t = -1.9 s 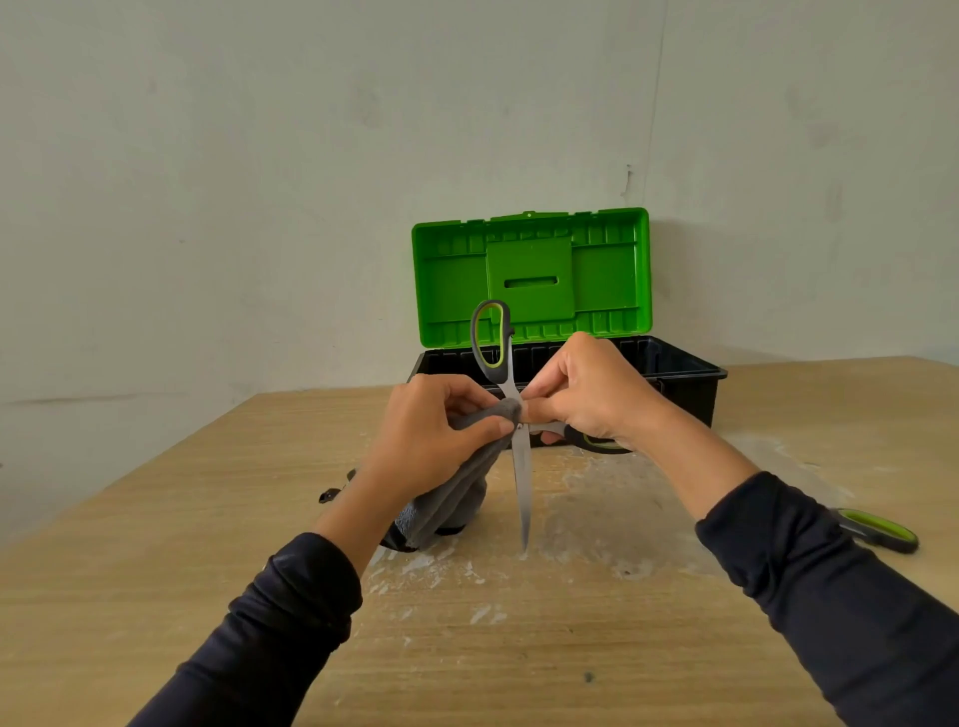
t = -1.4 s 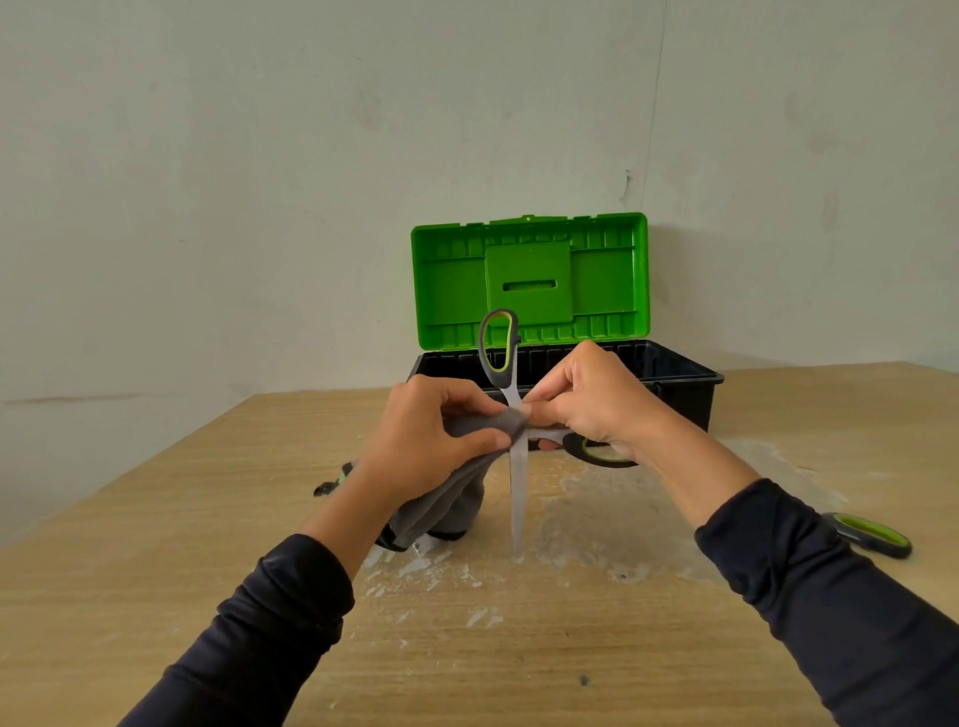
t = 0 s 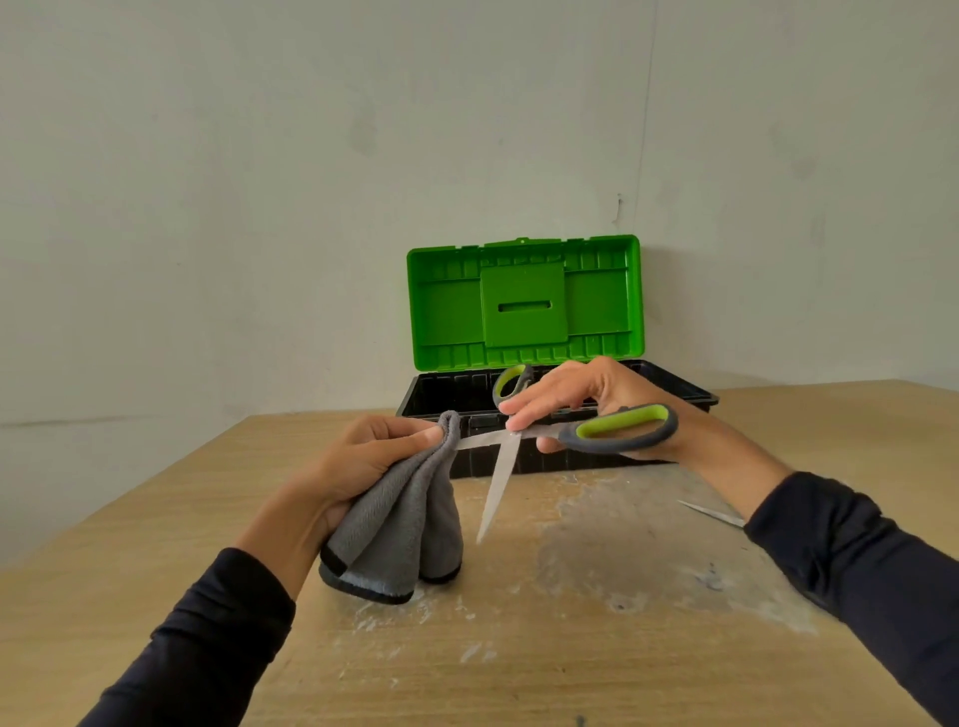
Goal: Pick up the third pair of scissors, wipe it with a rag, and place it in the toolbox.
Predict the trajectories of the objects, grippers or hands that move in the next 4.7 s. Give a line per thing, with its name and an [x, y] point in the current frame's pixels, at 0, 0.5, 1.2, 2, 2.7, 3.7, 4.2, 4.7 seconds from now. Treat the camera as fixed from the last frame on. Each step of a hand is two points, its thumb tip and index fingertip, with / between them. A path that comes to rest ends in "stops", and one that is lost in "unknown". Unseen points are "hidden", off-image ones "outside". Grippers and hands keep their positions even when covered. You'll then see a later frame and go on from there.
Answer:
large gray and green scissors: [515, 433] [518, 387] [507, 412] [525, 401] [508, 422] [498, 441] [496, 451] [509, 455]
gray rag with black trim: [402, 519] [419, 506] [433, 502] [405, 530] [440, 520] [439, 495] [419, 505] [422, 508]
left hand: [444, 435]/[458, 449] [444, 407]/[460, 429] [467, 407]/[477, 402] [468, 442]/[460, 443] [478, 443]/[485, 432] [460, 406]/[451, 392] [436, 405]/[423, 393] [430, 416]/[421, 410]
right hand: [537, 446]/[507, 416] [522, 379]/[518, 387] [508, 399]/[511, 422] [522, 392]/[528, 408] [505, 408]/[515, 428] [486, 421]/[508, 447] [488, 426]/[518, 451] [500, 435]/[527, 459]

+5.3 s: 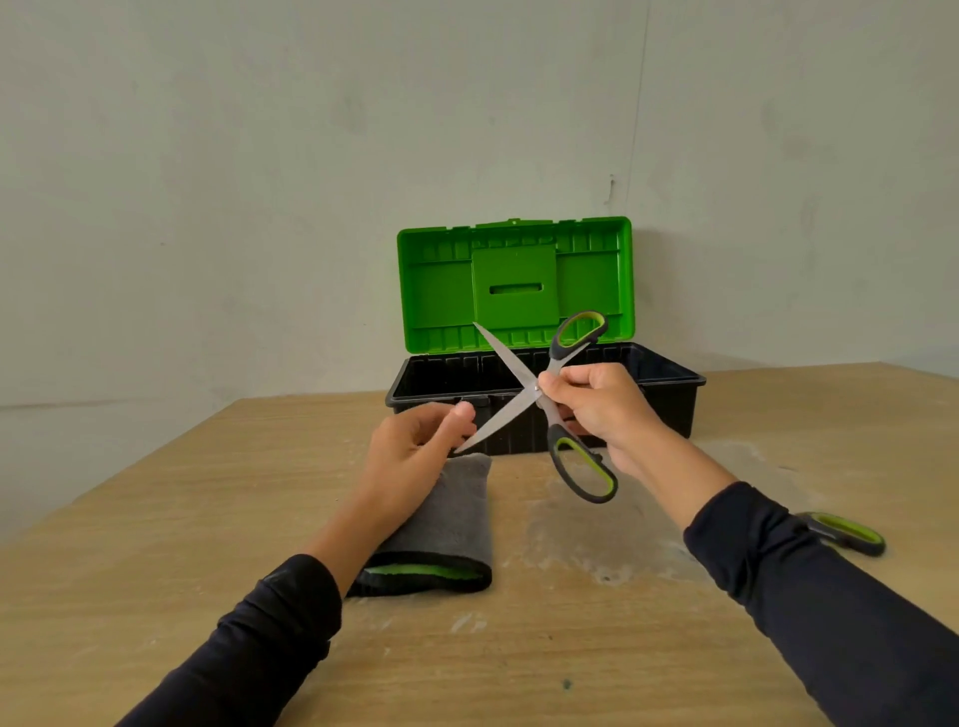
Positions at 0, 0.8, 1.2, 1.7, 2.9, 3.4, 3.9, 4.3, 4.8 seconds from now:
large gray and green scissors: [536, 390] [480, 395] [461, 377] [471, 394] [509, 361] [563, 359] [568, 399] [573, 405] [588, 395]
left hand: [472, 409]/[481, 421] [409, 385]/[409, 402] [389, 375]/[390, 387] [394, 363]/[400, 364] [447, 359]/[444, 348] [598, 493]/[596, 453] [584, 483]/[586, 448] stops
right hand: [538, 376]/[529, 383] [485, 428]/[502, 420] [502, 439]/[515, 358] [513, 422]/[521, 382] [555, 386]/[547, 359] [603, 364]/[594, 344] [605, 390]/[592, 387] [613, 390]/[597, 401] [607, 390]/[597, 383]

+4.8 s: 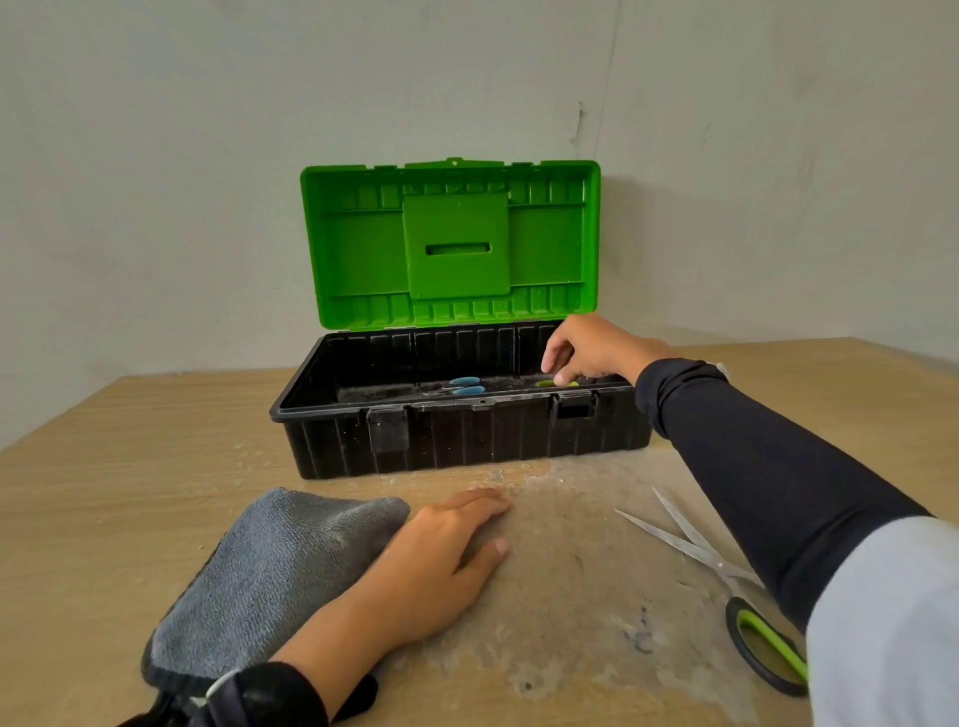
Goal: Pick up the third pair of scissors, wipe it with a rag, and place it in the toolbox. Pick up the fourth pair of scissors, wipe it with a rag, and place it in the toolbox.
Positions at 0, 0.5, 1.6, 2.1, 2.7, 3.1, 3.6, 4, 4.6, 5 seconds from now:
smaller gray and green scissors: [716, 564] [716, 564] [640, 541] [501, 502] [480, 480] [467, 469] [497, 463] [487, 468] [455, 463] [452, 462]
gray rag with black trim: [265, 585] [265, 585] [265, 585] [265, 585] [265, 585] [265, 585] [265, 585] [297, 605] [306, 570] [341, 577]
left hand: [513, 531]/[524, 479] [512, 544]/[526, 527] [545, 537]/[551, 528] [503, 506]/[519, 505] [464, 483]/[458, 463] [461, 483]/[455, 461] [381, 501]/[372, 480] [349, 480]/[347, 472] [349, 436]/[371, 457] [362, 443]/[392, 469]
right hand: [559, 382]/[547, 373] [593, 425]/[588, 424] [587, 461]/[594, 457] [488, 447]/[491, 456] [507, 436]/[509, 435] [455, 441]/[461, 442] [484, 445]/[492, 445] [485, 437]/[474, 444] [457, 423]/[457, 442] [449, 424]/[463, 442]

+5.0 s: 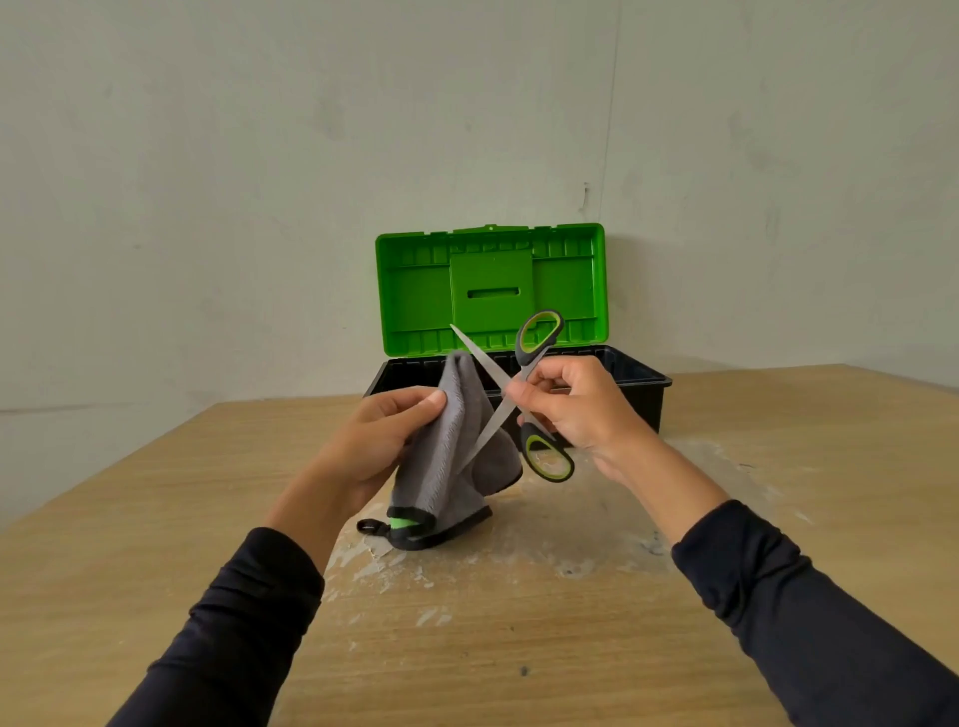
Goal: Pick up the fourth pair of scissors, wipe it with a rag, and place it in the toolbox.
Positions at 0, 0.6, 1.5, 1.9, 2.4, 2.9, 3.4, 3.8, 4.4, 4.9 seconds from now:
smaller gray and green scissors: [512, 394] [506, 385] [500, 396] [517, 386] [502, 392] [498, 397] [506, 396] [514, 388] [558, 379] [523, 416]
gray rag with black trim: [447, 457] [461, 470] [453, 485] [448, 485] [448, 485] [451, 491] [445, 489] [447, 487] [416, 460] [416, 455]
left hand: [447, 395]/[467, 415] [470, 403]/[489, 411] [488, 406]/[496, 420] [480, 408]/[486, 427] [495, 405]/[485, 417] [497, 402]/[490, 414] [490, 403]/[488, 426] [496, 413]/[494, 420] [433, 380]/[432, 392] [445, 367]/[455, 379]
right hand: [504, 385]/[514, 401] [495, 381]/[501, 396] [491, 391]/[492, 398] [509, 378]/[510, 381] [497, 376]/[490, 389] [497, 389]/[498, 402] [508, 384]/[507, 398] [516, 374]/[513, 385] [559, 360]/[552, 369] [513, 397]/[514, 412]

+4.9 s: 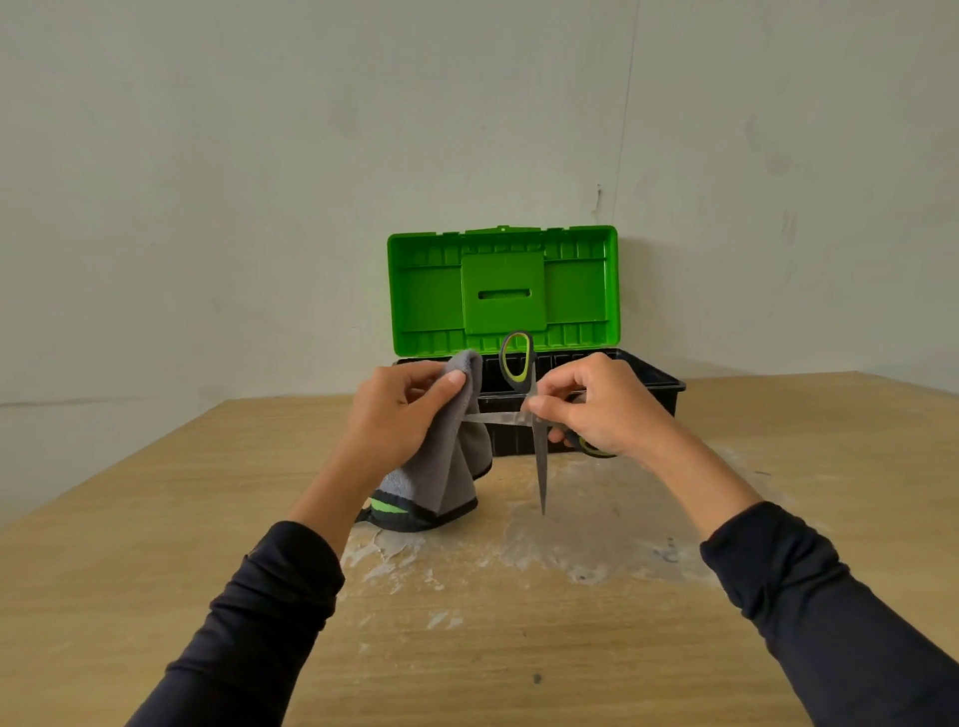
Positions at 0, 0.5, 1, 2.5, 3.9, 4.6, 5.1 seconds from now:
smaller gray and green scissors: [536, 418] [544, 428] [532, 429] [541, 426] [546, 424] [584, 413] [546, 427]
gray rag with black trim: [435, 454] [433, 458] [443, 501] [461, 500] [445, 499] [430, 483] [457, 502]
left hand: [459, 367]/[468, 380] [458, 369]/[473, 383] [505, 436]/[513, 428] [525, 430]/[521, 429] [508, 429]/[498, 425] [464, 394]/[471, 394] [522, 436]/[519, 426]
right hand: [527, 398]/[528, 413] [531, 406]/[539, 422] [521, 417]/[527, 426] [531, 414]/[540, 420] [542, 406]/[554, 413] [575, 396]/[586, 403] [537, 406]/[552, 414]

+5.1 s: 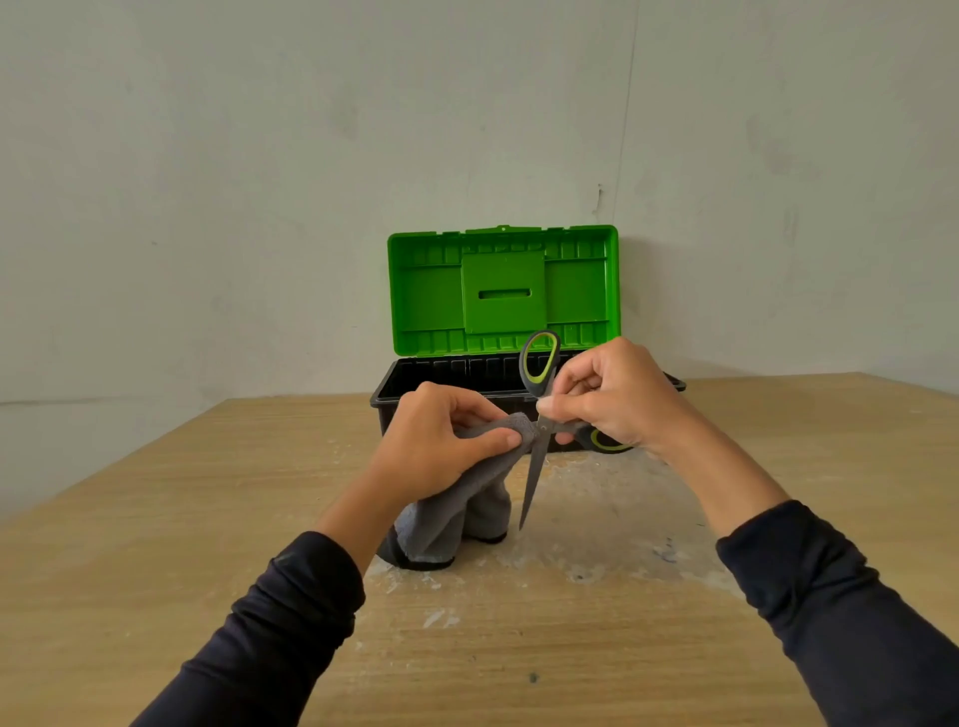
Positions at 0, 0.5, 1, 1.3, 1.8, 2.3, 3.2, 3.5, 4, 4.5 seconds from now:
smaller gray and green scissors: [544, 426] [580, 406] [575, 411] [546, 428] [551, 434] [540, 418] [529, 427] [534, 377] [509, 397] [524, 397]
gray rag with black trim: [454, 501] [422, 494] [429, 478] [429, 507] [431, 520] [407, 517] [400, 506] [407, 487] [454, 495] [457, 496]
left hand: [520, 435]/[517, 425] [473, 411]/[474, 412] [447, 383]/[464, 393] [500, 424]/[507, 417] [509, 449]/[506, 441] [473, 425]/[479, 441] [455, 410]/[446, 450] [435, 384]/[451, 405] [485, 385]/[488, 395] [506, 400]/[506, 423]
right hand: [535, 405]/[550, 413] [568, 388]/[582, 394] [565, 391]/[578, 398] [532, 403]/[545, 414] [538, 411]/[550, 421] [574, 392]/[556, 394] [528, 435]/[500, 416] [533, 380]/[521, 366] [500, 396]/[506, 395] [508, 385]/[528, 404]

